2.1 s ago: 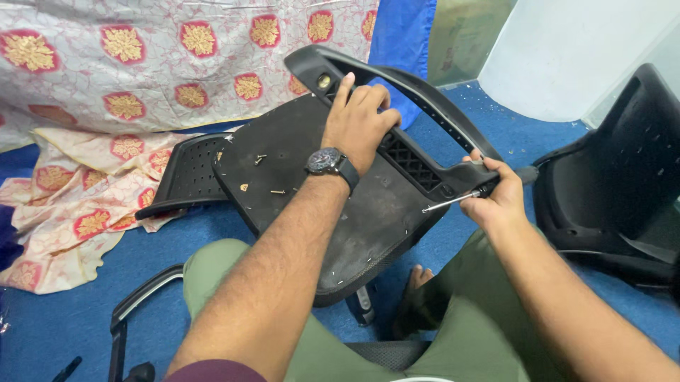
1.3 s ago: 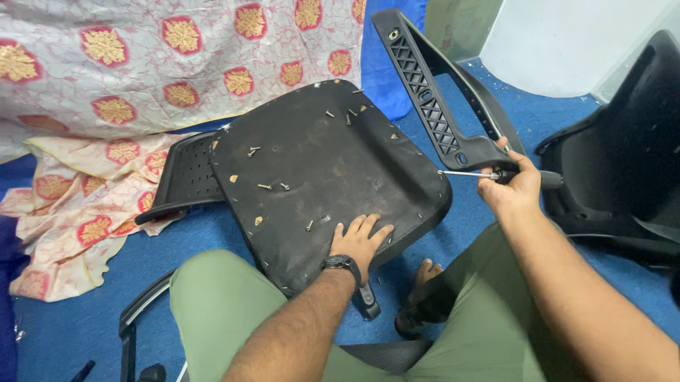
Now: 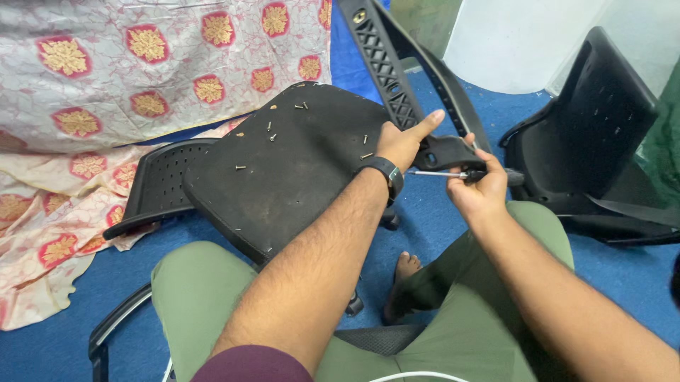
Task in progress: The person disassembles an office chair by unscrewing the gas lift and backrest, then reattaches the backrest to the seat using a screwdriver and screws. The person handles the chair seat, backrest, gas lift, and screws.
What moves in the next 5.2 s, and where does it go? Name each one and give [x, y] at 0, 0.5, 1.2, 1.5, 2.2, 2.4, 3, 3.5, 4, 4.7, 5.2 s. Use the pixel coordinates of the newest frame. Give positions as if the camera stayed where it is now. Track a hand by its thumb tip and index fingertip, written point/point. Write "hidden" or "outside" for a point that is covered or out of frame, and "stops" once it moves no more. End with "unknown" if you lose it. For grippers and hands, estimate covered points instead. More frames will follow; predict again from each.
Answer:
black plastic chair armrest: [402, 93] [425, 70] [446, 141] [420, 150] [402, 168] [402, 165] [385, 178] [386, 177] [383, 175] [384, 168] [384, 166]
black-handled screwdriver: [472, 176] [481, 194] [462, 152] [461, 152] [454, 156] [453, 151] [434, 151] [432, 148] [432, 134] [434, 135] [426, 134]
left hand: [438, 115]/[411, 127] [430, 113]/[408, 88] [439, 175]/[410, 155] [418, 174]/[393, 163] [398, 189]/[372, 174] [398, 190]/[371, 173] [395, 204]/[357, 196] [406, 239]/[357, 194] [393, 223]/[355, 198] [403, 213]/[362, 193] [405, 209]/[364, 193]
right hand: [478, 150]/[472, 138] [457, 168]/[466, 188] [442, 149]/[452, 151] [433, 152]/[436, 149] [435, 151]/[441, 149] [438, 147]/[437, 147] [421, 141]/[413, 150] [418, 138]/[410, 148] [423, 124]/[421, 127] [425, 121]/[419, 128] [419, 119]/[414, 123]

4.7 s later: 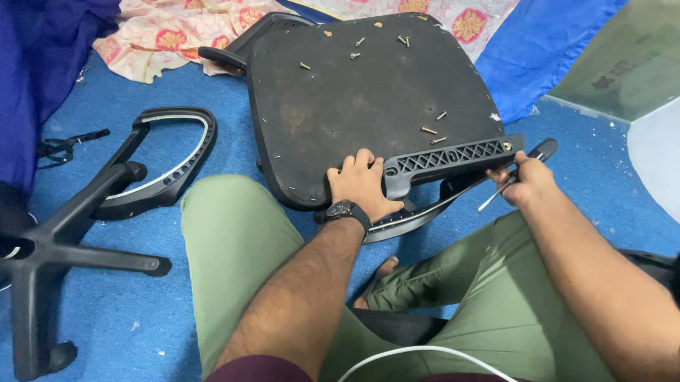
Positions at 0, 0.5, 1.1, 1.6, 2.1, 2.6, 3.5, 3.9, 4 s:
black plastic chair armrest: [430, 163] [432, 162] [432, 161] [416, 168] [416, 181] [414, 186] [415, 190] stops
black-handled screwdriver: [516, 174] [509, 168] [521, 173] [437, 148] [413, 152] [405, 159] stops
right hand: [518, 154]/[508, 156] [515, 148]/[506, 148] [517, 155]/[517, 157] [420, 158]/[421, 155] [397, 166]/[405, 167] [395, 172]/[399, 170] stops

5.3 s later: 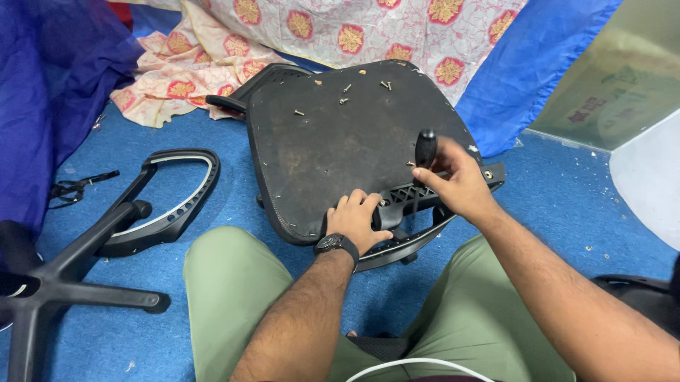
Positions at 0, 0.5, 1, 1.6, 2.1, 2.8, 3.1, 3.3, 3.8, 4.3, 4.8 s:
black-handled screwdriver: [422, 168] [414, 156] [416, 161] [418, 161] [418, 160] [406, 164] stops
right hand: [417, 173]/[420, 153] [413, 164]/[440, 113] [415, 165]/[441, 117] [421, 163]/[451, 113] [419, 164]/[447, 115] [413, 167]/[427, 128] [410, 162]/[431, 130] [412, 163]/[431, 134] [408, 159]/[428, 133] [410, 166]/[428, 138] [414, 169]/[427, 141]

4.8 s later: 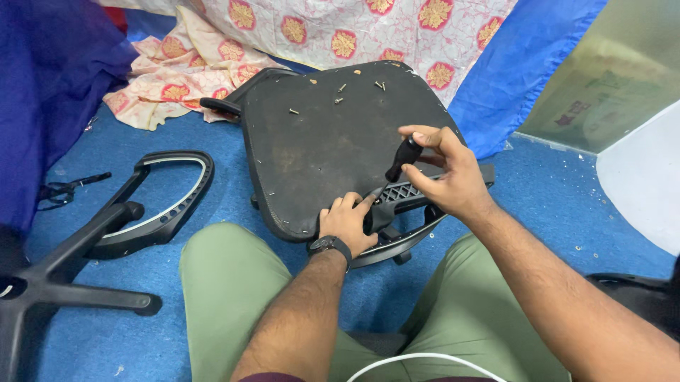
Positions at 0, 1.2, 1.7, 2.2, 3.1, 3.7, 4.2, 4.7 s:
black-handled screwdriver: [397, 168] [392, 170] [393, 170] [395, 170] [386, 172] stops
left hand: [375, 239]/[374, 197] [370, 241]/[372, 198] [368, 240]/[370, 197] [367, 241]/[369, 199] [359, 240]/[366, 200] [370, 216]/[361, 206] [365, 205]/[368, 203] [367, 205]/[364, 202]
right hand: [406, 169]/[418, 143] [399, 164]/[416, 140] [396, 159]/[413, 138] [399, 159]/[423, 145] [393, 163]/[410, 147] [392, 162]/[407, 147] [390, 168]/[407, 150] [387, 165]/[404, 149]

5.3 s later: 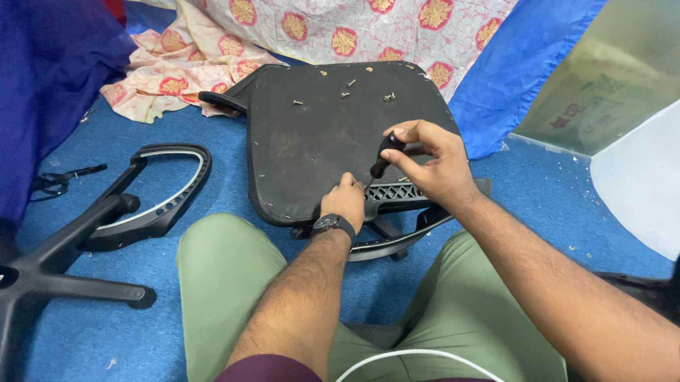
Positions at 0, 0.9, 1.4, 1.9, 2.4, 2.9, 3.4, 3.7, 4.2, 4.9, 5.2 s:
black-handled screwdriver: [381, 164] [385, 167] [384, 163] [386, 167] [387, 163] [386, 161] [381, 159] [379, 155] [381, 151] [384, 148] [384, 146]
left hand: [358, 195]/[359, 191] [365, 199]/[359, 195] [367, 202]/[360, 195] [360, 197]/[363, 194] [370, 214]/[360, 189] [394, 182]/[385, 147] [395, 170]/[381, 145] [394, 164]/[374, 138] [397, 154]/[379, 134] [395, 150]/[386, 121] [394, 149]/[383, 125]
right hand: [387, 157]/[402, 142] [390, 154]/[414, 144] [393, 156]/[409, 144] [385, 155]/[412, 146] [400, 151]/[412, 137] [393, 151]/[408, 138] [385, 155]/[401, 139] [389, 153]/[400, 137] [387, 151]/[401, 135] [399, 145]/[395, 129] [401, 151]/[394, 134]

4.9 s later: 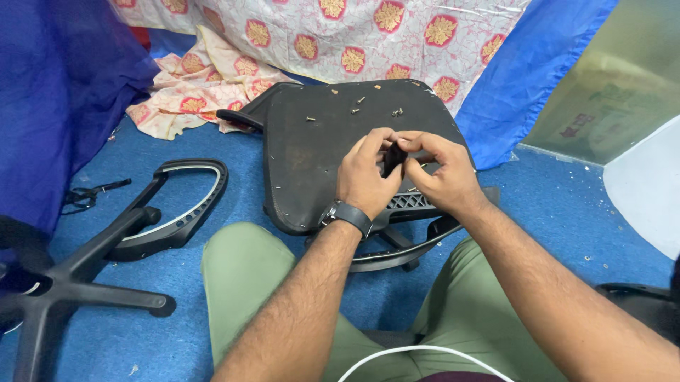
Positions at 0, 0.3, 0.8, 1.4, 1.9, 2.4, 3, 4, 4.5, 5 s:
right hand: [406, 158]/[401, 143] [408, 163]/[401, 148] [415, 164]/[400, 150] [404, 159]/[396, 146] [404, 160]/[402, 149] [404, 158]/[405, 150] [401, 162]/[407, 156] [397, 163]/[406, 158] stops

